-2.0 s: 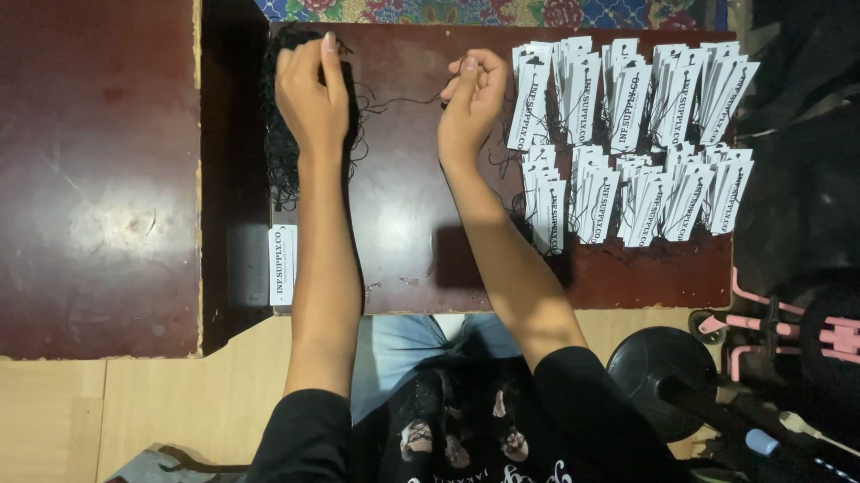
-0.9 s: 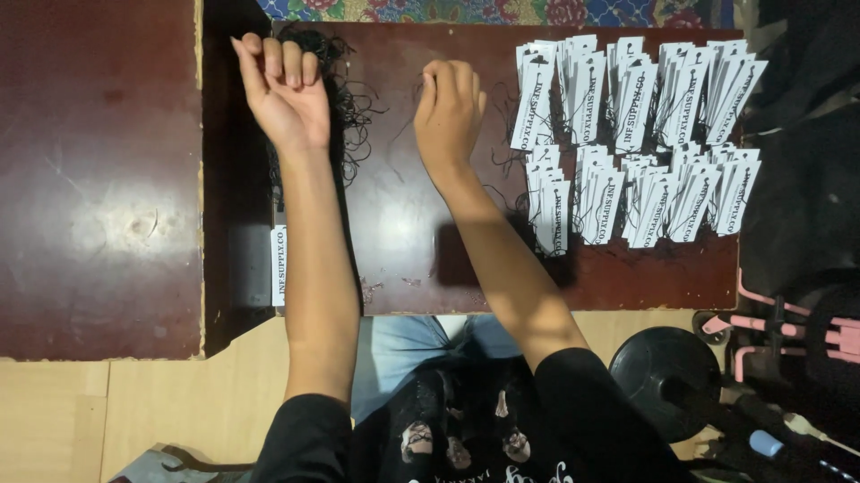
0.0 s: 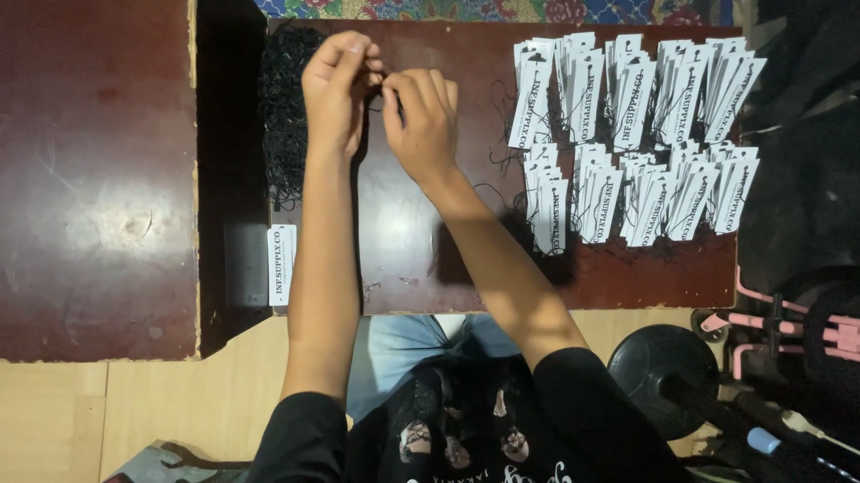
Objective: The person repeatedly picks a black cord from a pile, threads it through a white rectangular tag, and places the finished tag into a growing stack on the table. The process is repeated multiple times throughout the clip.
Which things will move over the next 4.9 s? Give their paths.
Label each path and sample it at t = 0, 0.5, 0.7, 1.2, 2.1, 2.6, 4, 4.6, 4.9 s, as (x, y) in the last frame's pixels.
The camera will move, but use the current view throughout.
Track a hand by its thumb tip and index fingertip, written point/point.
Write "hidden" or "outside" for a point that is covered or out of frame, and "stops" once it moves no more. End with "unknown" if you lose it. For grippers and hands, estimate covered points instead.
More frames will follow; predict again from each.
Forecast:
black cord: (376, 86) (370, 104) (373, 97) (389, 97) (416, 95) stops
bundle of corded white tags: (546, 200) (546, 200) (546, 200) (546, 200) (546, 200) (546, 200) (522, 192) stops
left hand: (363, 46)/(367, 44) (280, 32)/(283, 30) (289, 33)/(291, 33) (402, 72)/(403, 72) (402, 53)/(408, 60) stops
right hand: (391, 89)/(387, 89) (403, 114)/(405, 115) (416, 109)/(418, 113) (392, 103)/(379, 94) (270, 249)/(268, 221) (507, 186)/(505, 176) (501, 215)/(545, 169) (546, 187)/(544, 155) (503, 193)/(531, 160)

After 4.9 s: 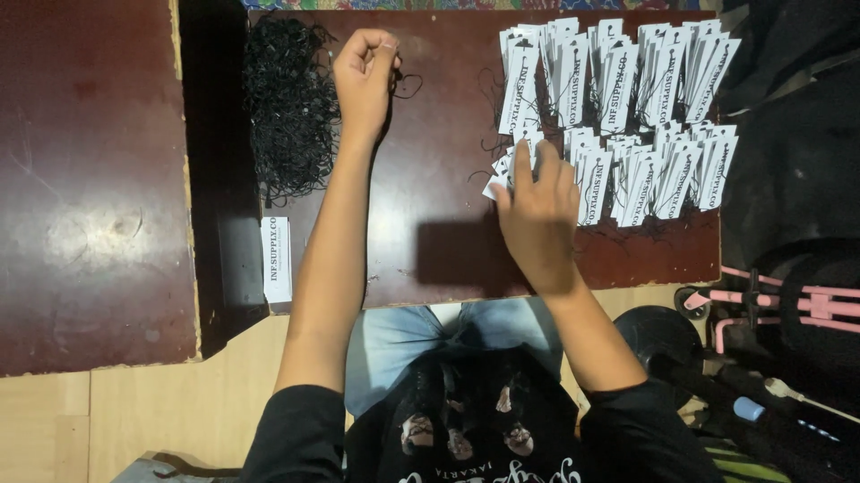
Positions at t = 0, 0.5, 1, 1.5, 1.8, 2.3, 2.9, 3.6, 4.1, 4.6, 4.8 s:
white printed tag: (277, 259) (277, 259) (277, 259) (277, 259) (277, 259) (277, 259) (277, 259) hidden hidden (409, 107) (426, 105)
left hand: (390, 42)/(394, 49) (390, 40)/(394, 49) (391, 39)/(395, 50) (390, 40)/(394, 50) (390, 41)/(395, 51) (391, 40)/(395, 51) (388, 41)/(392, 49) outside/(283, 5) unknown
right hand: (494, 180)/(522, 146) (531, 164)/(517, 153) (493, 173)/(518, 159) (494, 169)/(527, 143) (519, 156)/(532, 133) (514, 199)/(566, 152) (498, 189)/(541, 144) (326, 215)/(327, 201) (323, 236)/(315, 227) (418, 92)/(418, 64) (437, 90)/(447, 69)

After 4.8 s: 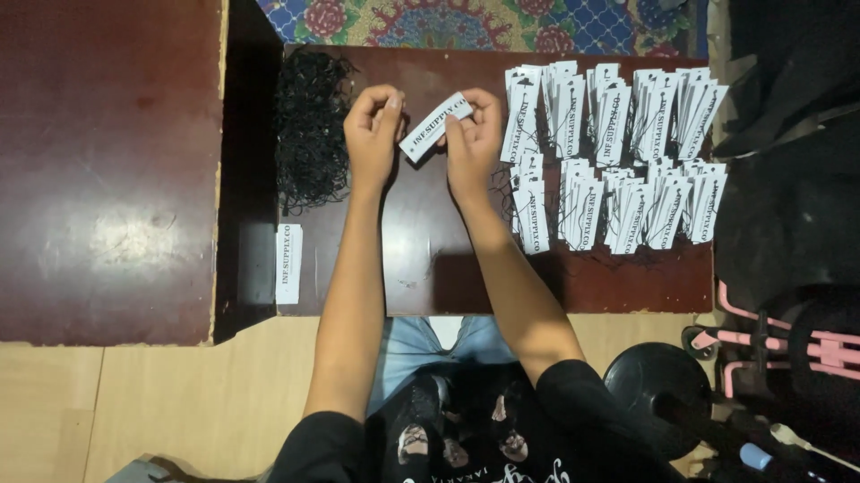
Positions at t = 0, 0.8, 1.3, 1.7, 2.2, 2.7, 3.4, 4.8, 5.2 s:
white printed tag: (435, 127) (416, 130) (435, 136) (436, 134) (435, 134) (429, 134) (416, 127) (406, 108) (498, 109)
left hand: (397, 96)/(401, 100) (389, 95)/(396, 101) (406, 99)/(411, 100) (409, 101)/(413, 96) (421, 110)/(431, 103) (419, 109)/(428, 100) (401, 98)/(407, 105) (376, 87)/(384, 85) (370, 81)/(395, 87)
right hand: (450, 118)/(460, 100) (409, 128)/(419, 116) (439, 116)/(437, 86) (424, 116)/(450, 103) (423, 117)/(432, 102) (423, 116)/(428, 100) (409, 138)/(408, 138) (416, 132)/(420, 117) (494, 145)/(508, 133)

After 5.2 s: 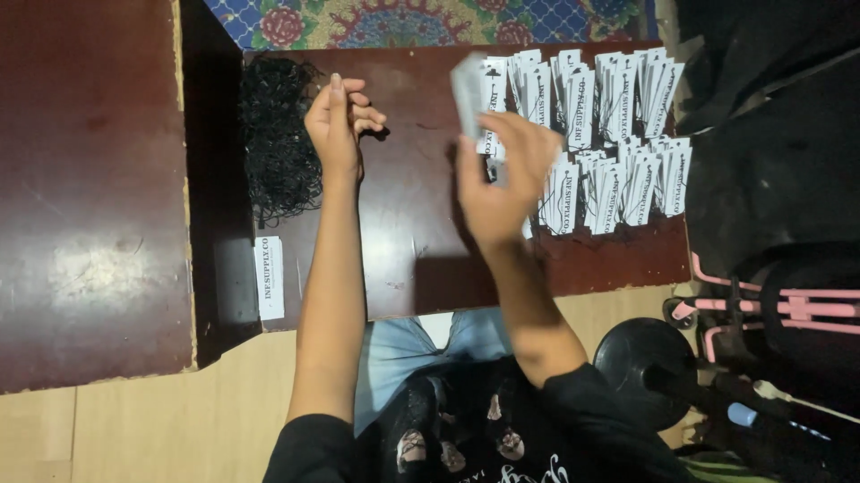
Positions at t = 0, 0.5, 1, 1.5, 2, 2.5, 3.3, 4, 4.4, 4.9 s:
white printed tag: (469, 98) (703, 193) (530, 202) (514, 201) stops
black cord: hidden hidden hidden hidden hidden (328, 126) (329, 135) (354, 114) (369, 100) (380, 106)
left hand: (336, 82)/(362, 87) (353, 84)/(374, 91) (354, 83)/(375, 91) (299, 86)/(333, 91) (236, 101)/(293, 90) (233, 101)/(289, 88) (242, 96)/(296, 90) (336, 86)/(357, 74) (353, 89)/(359, 91) (390, 95)/(392, 78)
right hand: (469, 135)/(482, 121) (673, 223)/(687, 217) (527, 222)/(539, 214) (447, 189)/(455, 182) (346, 143)/(325, 117) (340, 140)/(340, 135) (338, 141)/(341, 138) (369, 120)/(357, 108) (391, 104)/(382, 91) (399, 100)/(392, 86)

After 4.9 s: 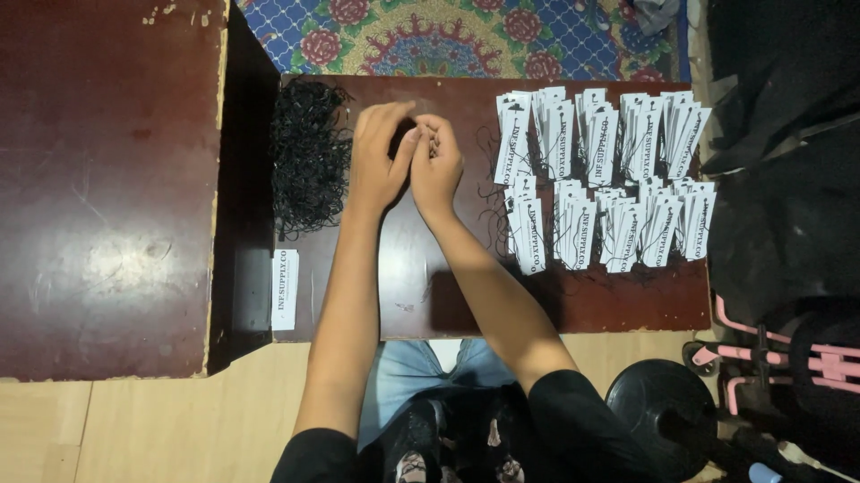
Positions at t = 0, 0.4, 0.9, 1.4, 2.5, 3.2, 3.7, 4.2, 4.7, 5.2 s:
black cord: (407, 135) (415, 140) (407, 132) hidden (382, 152) (395, 163) (403, 169) stops
white printed tag: (285, 288) (285, 288) (285, 288) (285, 288) (285, 288) (285, 288) (285, 288) (282, 292) (292, 262) (461, 255)
left hand: (418, 127)/(421, 112) (412, 130)/(407, 147) (360, 107)/(358, 119) (403, 121)/(414, 135) (288, 111)/(293, 107) (394, 116)/(399, 115) (401, 124)/(407, 122) (401, 124)/(406, 123) (400, 119)/(404, 118) (398, 116)/(403, 122)
right hand: (426, 130)/(420, 118) (434, 132)/(430, 117) (455, 130)/(455, 117) (414, 136)/(409, 121) (436, 149)/(420, 161) (380, 178)/(363, 179) (279, 306)/(282, 261) (289, 305)/(279, 255) (305, 260)/(310, 250) (468, 248)/(464, 250)

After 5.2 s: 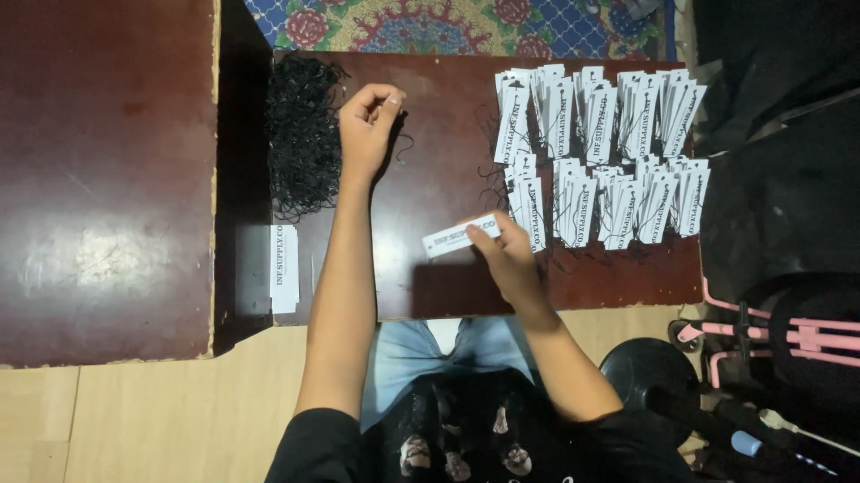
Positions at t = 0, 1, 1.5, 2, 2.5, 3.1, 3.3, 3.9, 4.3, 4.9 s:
white printed tag: (462, 235) (414, 130) (420, 121) (428, 124) (427, 126) (425, 129) (427, 150) (428, 153) (405, 122) (382, 114)
left hand: (396, 94)/(401, 100) (390, 96)/(398, 94) (404, 101)/(409, 93) (411, 104)/(418, 96) (412, 104)/(418, 98) (410, 103)/(419, 105) (420, 115)/(427, 125) (424, 118)/(433, 124) (386, 94)/(394, 98) (354, 87)/(359, 79)
right hand: (470, 227)/(465, 230) (409, 134)/(434, 115) (413, 134)/(425, 96) (425, 138)/(430, 96) (426, 141)/(429, 97) (420, 135)/(430, 98) (431, 124)/(429, 107) (437, 120)/(433, 122) (396, 180)/(389, 181) (396, 169)/(394, 164)

